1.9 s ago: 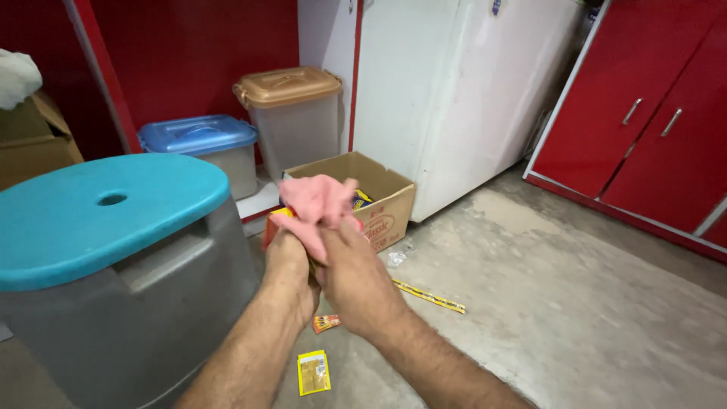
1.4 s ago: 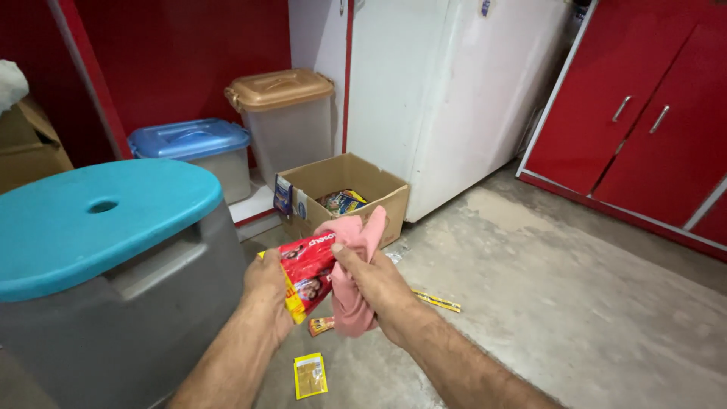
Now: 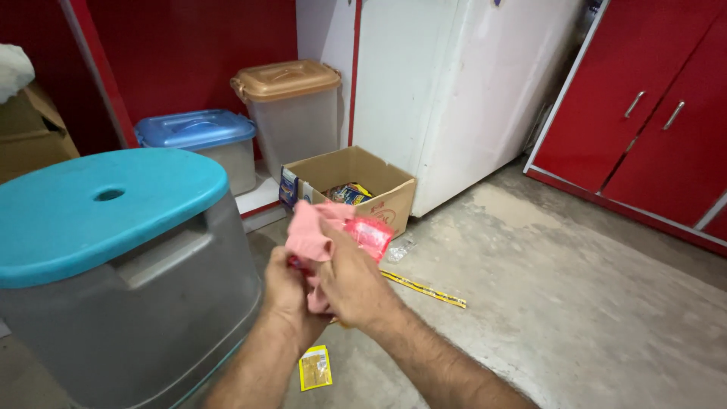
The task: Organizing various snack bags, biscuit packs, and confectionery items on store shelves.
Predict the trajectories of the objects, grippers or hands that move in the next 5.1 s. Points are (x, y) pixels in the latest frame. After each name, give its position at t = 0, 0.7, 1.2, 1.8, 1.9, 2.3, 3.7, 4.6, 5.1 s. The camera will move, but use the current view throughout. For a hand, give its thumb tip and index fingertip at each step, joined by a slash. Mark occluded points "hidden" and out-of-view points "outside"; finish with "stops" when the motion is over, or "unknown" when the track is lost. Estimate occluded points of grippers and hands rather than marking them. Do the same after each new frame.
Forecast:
pink cloth: (314, 236) (291, 253) (308, 231) (297, 256) (291, 259) (286, 243) (290, 214) (281, 212) (294, 229)
strip of red and yellow Closeup sachets: (363, 239) (325, 244) (298, 270) (328, 342) (328, 343) (315, 329) (304, 299) (291, 297) (283, 278)
left hand: (298, 237)/(331, 240) (283, 250)/(305, 243) (261, 227)/(299, 211) (273, 217)/(320, 228) (275, 225)/(309, 226) (272, 230)/(301, 230) (279, 221)/(321, 223) (259, 204)/(309, 208) (254, 214)/(306, 214)
right hand: (308, 255)/(299, 236) (314, 274)/(308, 273) (345, 254)/(336, 208) (322, 255)/(327, 236) (315, 259)/(316, 239) (298, 285)/(291, 262) (311, 262)/(295, 231) (300, 260)/(279, 228) (296, 271)/(299, 243)

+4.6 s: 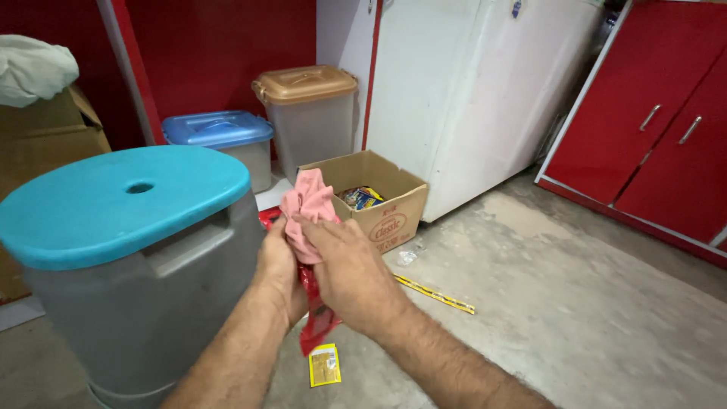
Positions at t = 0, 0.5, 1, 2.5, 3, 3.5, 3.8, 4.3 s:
pink cloth: (307, 210) (317, 228) (316, 238) (340, 207) (332, 207) (313, 204) (308, 208) (282, 201)
strip of red and yellow Closeup sachets: (311, 295) (304, 277) (297, 266) (328, 254) (331, 260) (322, 273) (317, 290) (342, 230)
left hand: (284, 202)/(331, 208) (278, 212)/(327, 214) (276, 210)/(313, 218) (322, 210)/(355, 210) (292, 196)/(354, 176) (283, 212)/(326, 207) (280, 209)/(321, 206) (287, 204)/(322, 205)
right hand: (323, 258)/(304, 226) (318, 270)/(321, 242) (304, 285)/(318, 265) (342, 214)/(362, 176) (338, 224)/(343, 184) (330, 250)/(312, 217) (318, 257)/(305, 215) (301, 260)/(286, 222)

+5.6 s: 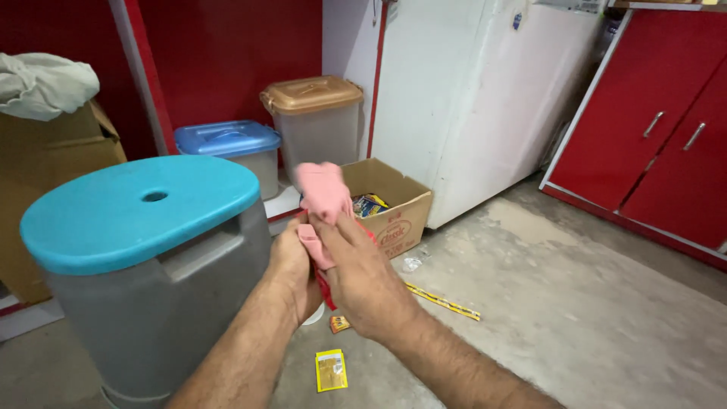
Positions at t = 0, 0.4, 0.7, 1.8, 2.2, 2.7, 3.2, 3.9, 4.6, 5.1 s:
pink cloth: (321, 202) (357, 225) (360, 204) (359, 208) (358, 207) (345, 214) (324, 217) (353, 236) (353, 243) (362, 243)
strip of red and yellow Closeup sachets: (325, 286) (333, 256) (333, 236) (347, 283) (340, 277) (331, 288) (336, 322) (339, 290) (332, 285) (328, 278)
left hand: (308, 216)/(342, 211) (328, 229)/(353, 231) (359, 256)/(368, 228) (337, 221)/(363, 227) (327, 218)/(358, 223) (315, 216)/(348, 223) (299, 212)/(348, 219) (337, 221)/(355, 234) (314, 225)/(316, 226) (317, 230)/(312, 226)
right hand: (330, 255)/(315, 210) (356, 243)/(359, 213) (360, 236)/(360, 202) (348, 244)/(351, 206) (342, 249)/(347, 213) (331, 261)/(336, 212) (316, 269)/(315, 204) (357, 243)/(352, 218) (351, 248)/(358, 223) (353, 238)/(362, 228)

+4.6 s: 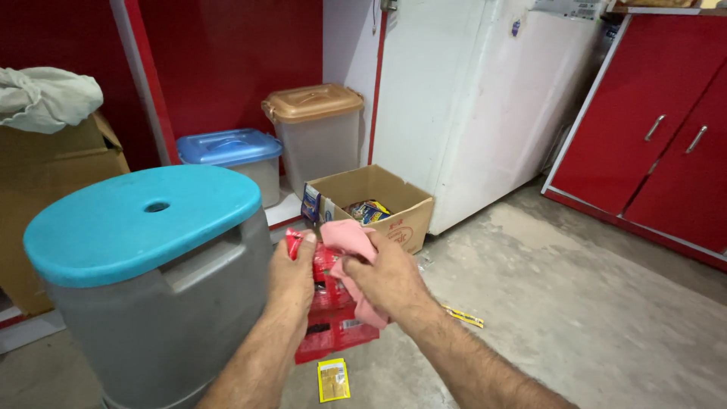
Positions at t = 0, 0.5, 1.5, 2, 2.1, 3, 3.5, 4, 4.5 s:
pink cloth: (350, 256) (360, 256) (350, 254) (350, 253) (350, 252) (331, 229) (330, 226) (358, 274) (358, 298)
strip of red and yellow Closeup sachets: (329, 298) (325, 292) (320, 288) (320, 289) (320, 289) (301, 238) (330, 278) (318, 240) (328, 245)
left hand: (310, 237)/(313, 238) (313, 243)/(308, 238) (307, 240)/(299, 229) (308, 240)/(299, 231) (308, 239)/(298, 232) (307, 219)/(335, 216) (331, 225)/(361, 227) (295, 217)/(324, 217) (325, 226)/(334, 225)
right hand: (348, 260)/(355, 235) (351, 250)/(359, 240) (345, 258)/(346, 235) (347, 259)/(352, 233) (347, 256)/(351, 232) (337, 224)/(327, 215) (332, 259)/(340, 222) (364, 298)/(373, 281) (360, 256)/(371, 218)

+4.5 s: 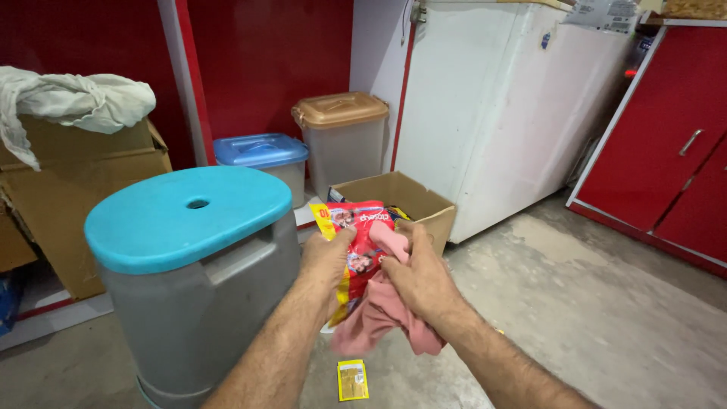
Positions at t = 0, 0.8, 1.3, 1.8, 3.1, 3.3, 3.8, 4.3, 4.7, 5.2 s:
pink cloth: (384, 301) (400, 288) (406, 298) (407, 296) (404, 296) (398, 292) (386, 286) (368, 278) (309, 266) (231, 257)
strip of red and yellow Closeup sachets: (357, 248) (370, 248) (374, 252) (377, 251) (368, 237) (365, 232) (358, 218) (346, 215) (278, 206) (193, 217)
left hand: (355, 228)/(363, 228) (383, 245)/(347, 211) (377, 249)/(359, 226) (375, 247)/(361, 227) (350, 227)/(337, 217) (351, 223)/(335, 211) (363, 241)/(324, 192) (348, 230)/(313, 191) (279, 223)/(245, 190) (187, 229)/(175, 208)
right hand: (388, 260)/(400, 223) (396, 254)/(401, 235) (396, 256)/(401, 246) (395, 254)/(402, 236) (392, 254)/(405, 215) (385, 257)/(401, 209) (383, 243)/(395, 215) (369, 239)/(377, 222) (304, 227)/(316, 206) (228, 221)/(241, 188)

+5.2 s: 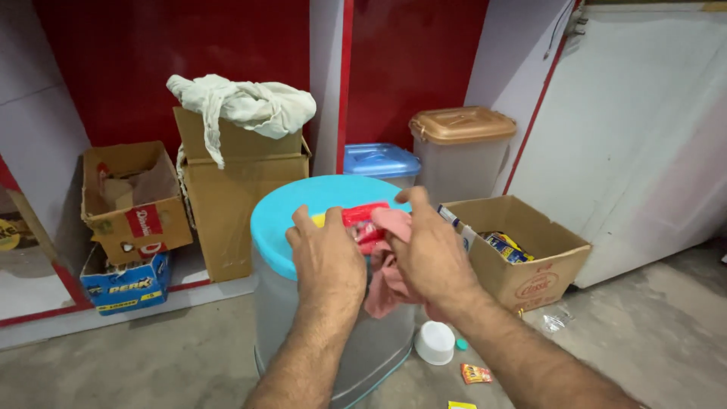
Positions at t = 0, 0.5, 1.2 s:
pink cloth: (387, 270) (401, 289) (477, 351)
left hand: (346, 234)/(335, 212) (364, 250)/(349, 211) (461, 275)/(442, 241)
right hand: (390, 233)/(402, 199) (404, 258)/(401, 228) (475, 304)/(475, 302)

